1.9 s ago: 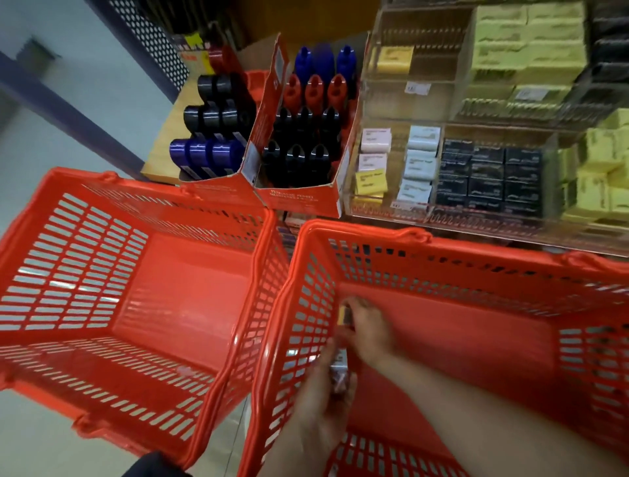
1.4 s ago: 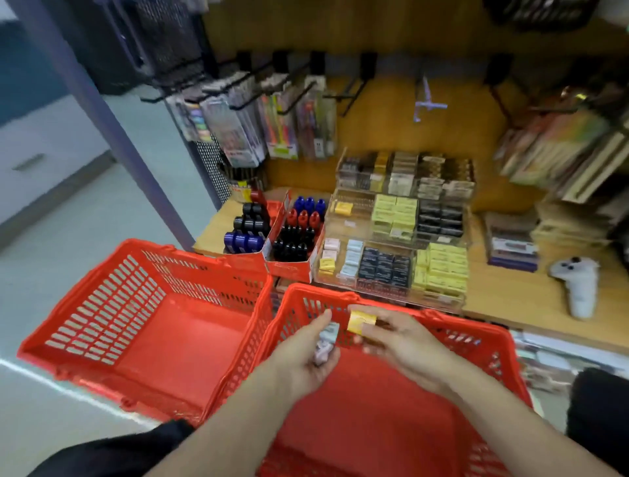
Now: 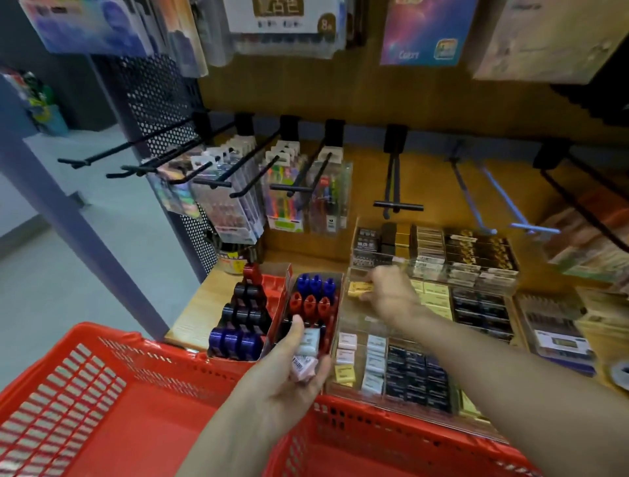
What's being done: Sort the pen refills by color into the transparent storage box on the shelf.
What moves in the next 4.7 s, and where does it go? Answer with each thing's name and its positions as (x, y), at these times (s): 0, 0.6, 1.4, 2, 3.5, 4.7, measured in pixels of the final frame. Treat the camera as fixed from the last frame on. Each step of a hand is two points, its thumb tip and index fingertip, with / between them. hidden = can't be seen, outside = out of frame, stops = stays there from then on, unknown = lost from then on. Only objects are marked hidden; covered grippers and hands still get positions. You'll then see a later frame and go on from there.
small light blue box: (309, 341) (363, 339) (367, 302) (352, 319) stops
small pink box: (304, 367) (349, 360) (329, 323) (322, 317) (404, 314) (417, 298)
left hand: (306, 315)/(322, 336) (357, 308)/(367, 318) (346, 337)/(330, 307) (336, 326)/(322, 303) (369, 317)/(372, 298) (357, 302)/(360, 303)
right hand: (361, 296)/(363, 284) (365, 349)/(360, 309) (369, 308)/(370, 294) (370, 294)/(368, 287) (401, 308)/(391, 307) (417, 297)/(414, 292)

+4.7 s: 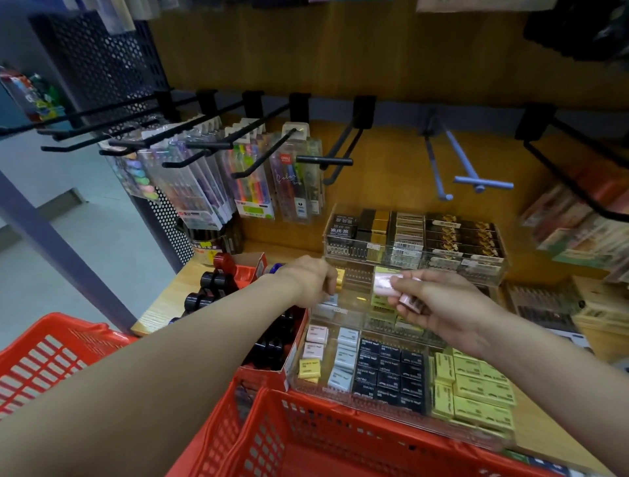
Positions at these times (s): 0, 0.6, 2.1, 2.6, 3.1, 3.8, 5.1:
small pink box: (388, 285) (381, 288) (392, 307) (363, 301) (346, 285) (353, 285) (358, 281)
left hand: (329, 291)/(333, 293) (374, 268)/(379, 282) (380, 294)/(393, 287) (361, 327)/(362, 282) (340, 303)/(344, 259) (331, 322)/(332, 291) (334, 326)/(339, 291)
right hand: (388, 283)/(387, 278) (384, 284)/(376, 280) (393, 332)/(388, 290) (362, 324)/(357, 290) (332, 303)/(340, 276) (353, 290)/(360, 276) (340, 302)/(338, 292)

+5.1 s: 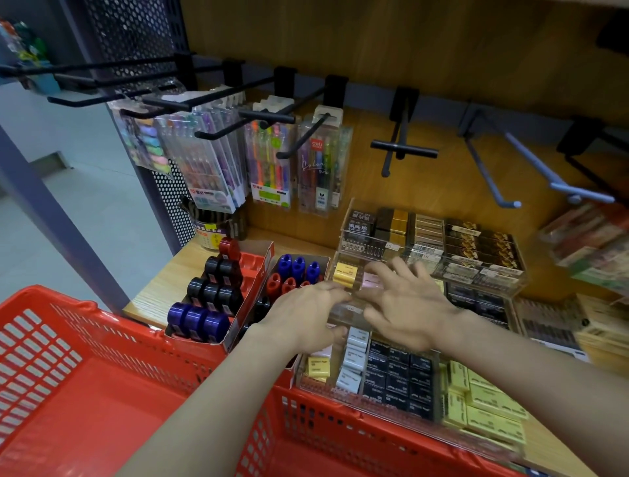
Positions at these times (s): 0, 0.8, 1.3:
left hand: (347, 325)/(353, 290) (380, 319)/(359, 270) (420, 361)/(417, 303)
right hand: (359, 301)/(352, 290) (403, 335)/(409, 317) (516, 372)/(502, 331)

